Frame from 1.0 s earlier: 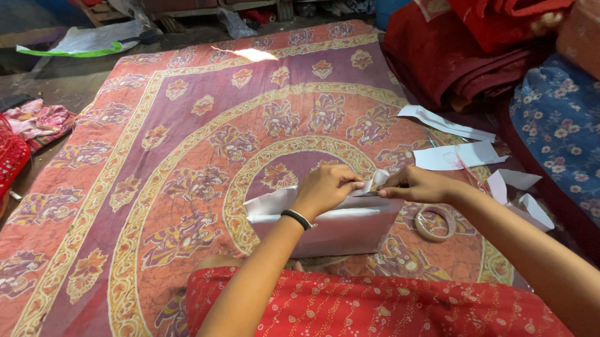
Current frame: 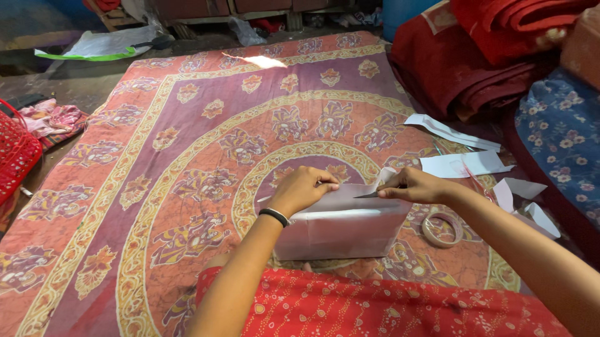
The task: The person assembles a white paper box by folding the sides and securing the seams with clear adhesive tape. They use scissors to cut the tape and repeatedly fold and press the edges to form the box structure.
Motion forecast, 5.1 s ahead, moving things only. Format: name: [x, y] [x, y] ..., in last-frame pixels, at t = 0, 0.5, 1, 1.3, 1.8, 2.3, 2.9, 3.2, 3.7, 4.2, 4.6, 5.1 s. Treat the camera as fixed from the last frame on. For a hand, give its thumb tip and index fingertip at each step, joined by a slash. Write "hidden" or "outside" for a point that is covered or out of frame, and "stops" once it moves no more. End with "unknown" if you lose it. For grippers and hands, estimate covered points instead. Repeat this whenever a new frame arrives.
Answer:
small scissors: [377, 194] [373, 192] [363, 190] [356, 189] [351, 184] [345, 191] [336, 192] [330, 192] [326, 195] [328, 196] [329, 195] [322, 194]
white paper strip: [383, 178] [378, 176] [372, 177] [369, 172] [367, 164] [350, 178] [343, 177] [343, 173] [343, 168] [346, 171] [349, 170] [338, 168]
left hand: [336, 188]/[335, 183] [338, 188]/[337, 183] [338, 185]/[336, 182] [339, 183]/[337, 181] [340, 177]/[339, 175] [313, 183]/[312, 181] [311, 186]/[311, 183] stops
right hand: [381, 196]/[381, 197] [376, 194]/[381, 199] [367, 193]/[369, 195] [360, 191]/[358, 190] [354, 185]/[358, 190] [349, 193]/[352, 193] [340, 193]/[348, 197] [334, 194]/[332, 191] [329, 198]/[326, 195] [330, 196]/[337, 201] [333, 195]/[338, 201] [326, 195]/[334, 201]

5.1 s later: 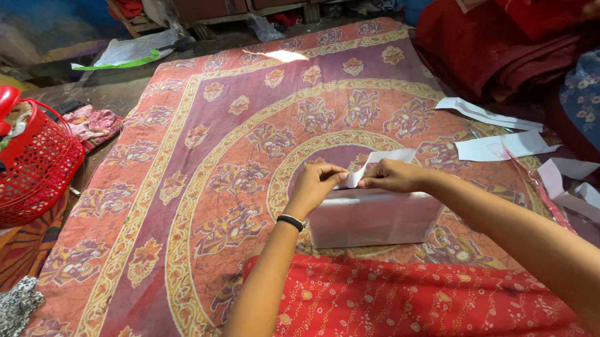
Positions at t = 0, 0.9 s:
white paper strip: [375, 157] [361, 158]
left hand: [345, 176]/[346, 174] [314, 184]/[313, 180]
right hand: [362, 186]/[369, 192] [351, 185]/[353, 187]

